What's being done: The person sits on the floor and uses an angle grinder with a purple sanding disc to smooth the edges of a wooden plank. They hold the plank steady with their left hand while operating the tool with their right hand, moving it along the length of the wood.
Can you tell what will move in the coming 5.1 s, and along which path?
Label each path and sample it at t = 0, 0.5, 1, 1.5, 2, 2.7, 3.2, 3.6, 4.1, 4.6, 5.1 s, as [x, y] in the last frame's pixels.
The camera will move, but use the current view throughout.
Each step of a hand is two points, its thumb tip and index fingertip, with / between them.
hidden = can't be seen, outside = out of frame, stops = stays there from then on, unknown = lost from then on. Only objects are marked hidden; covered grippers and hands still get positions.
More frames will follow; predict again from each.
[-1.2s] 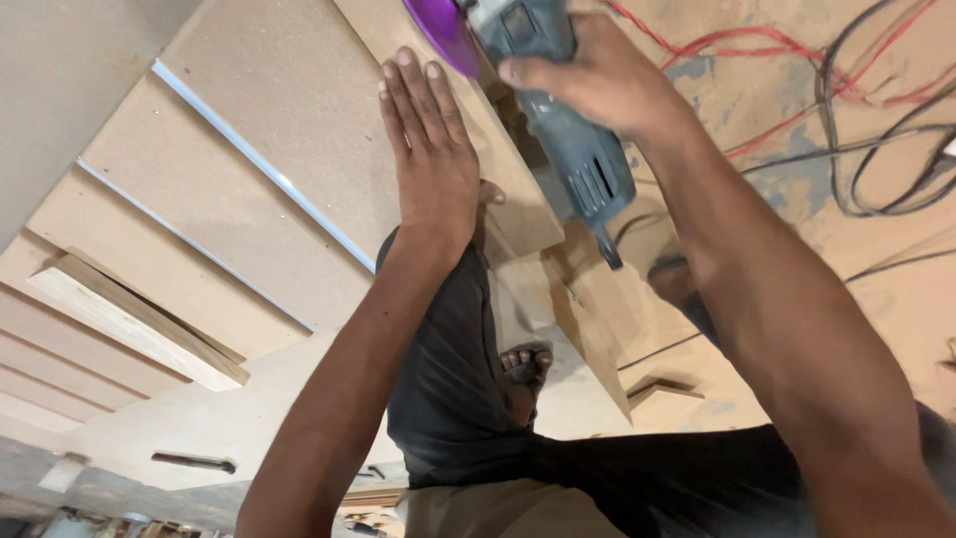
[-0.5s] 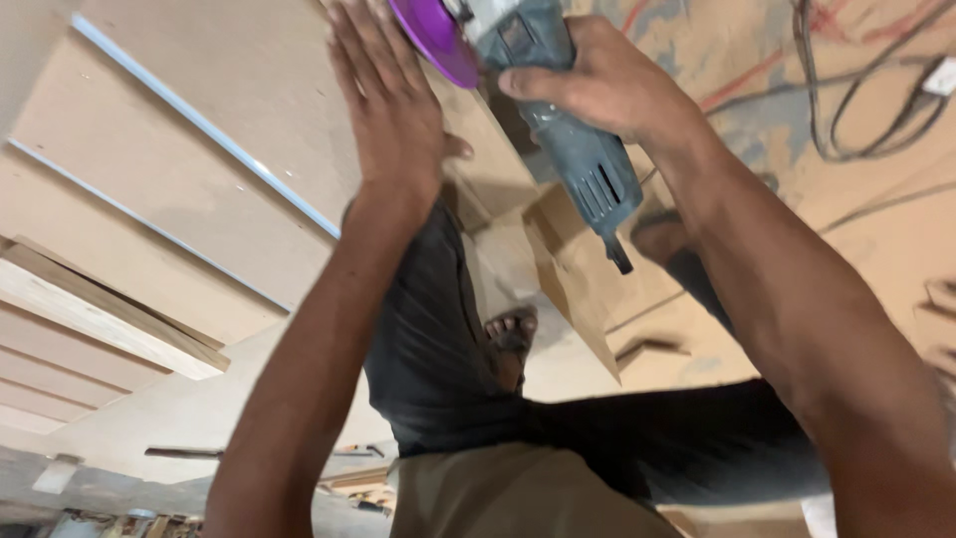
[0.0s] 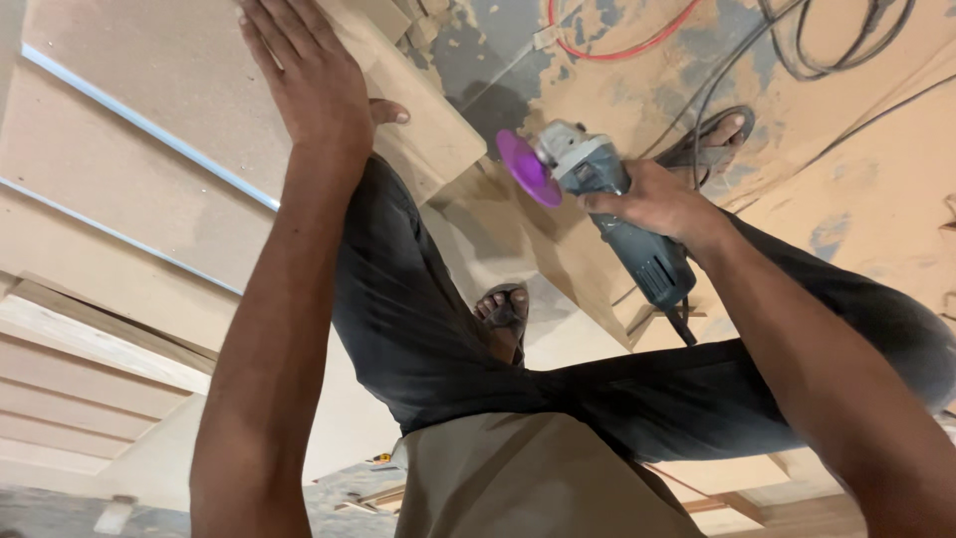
blue-grey angle grinder with purple sanding disc: [614, 206] [598, 205] [610, 207] [615, 211] [623, 215] [505, 81] outside [610, 182] [684, 58] [712, 13] [683, 52]
left hand: [406, 109]/outside [400, 112]/[288, 2] [400, 115]/[294, 5] [403, 117]/[292, 8] [408, 117]/[293, 8] [418, 120]/[297, 4] [417, 111]/outside [416, 96]/outside unknown
right hand: [585, 205]/[599, 189] [574, 205]/[582, 194] [586, 210]/[593, 194] [591, 210]/[595, 195] [594, 213]/[602, 191] [467, 73]/[482, 65] outside [578, 172]/[589, 167] [648, 59]/[668, 29] outside [637, 12]/outside

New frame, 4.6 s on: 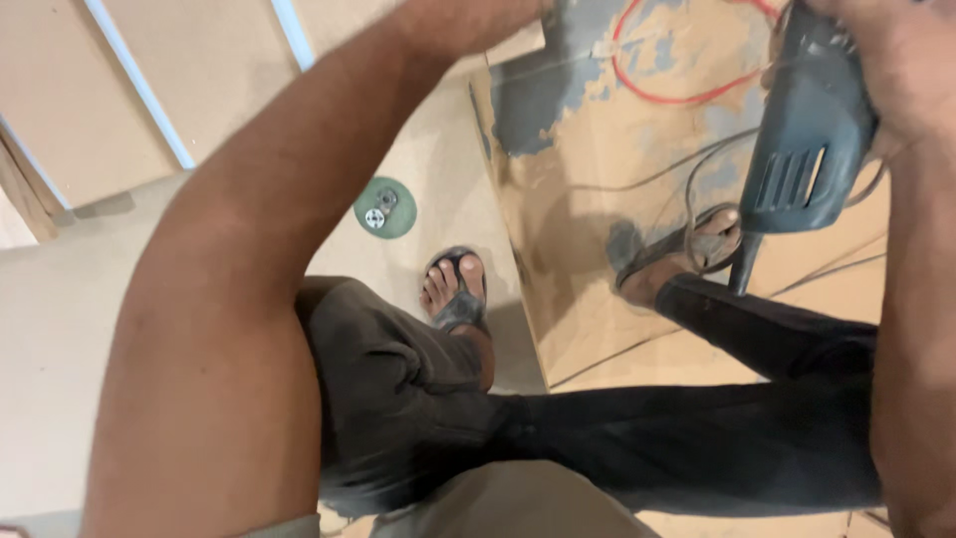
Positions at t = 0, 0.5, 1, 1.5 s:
blue-grey angle grinder with purple sanding disc: [825, 67] [792, 89] [775, 84] [800, 60]
right hand: [813, 3]/[800, 20] [779, 41]/[785, 30] [757, 26]/[772, 35] [775, 7]/[796, 2]

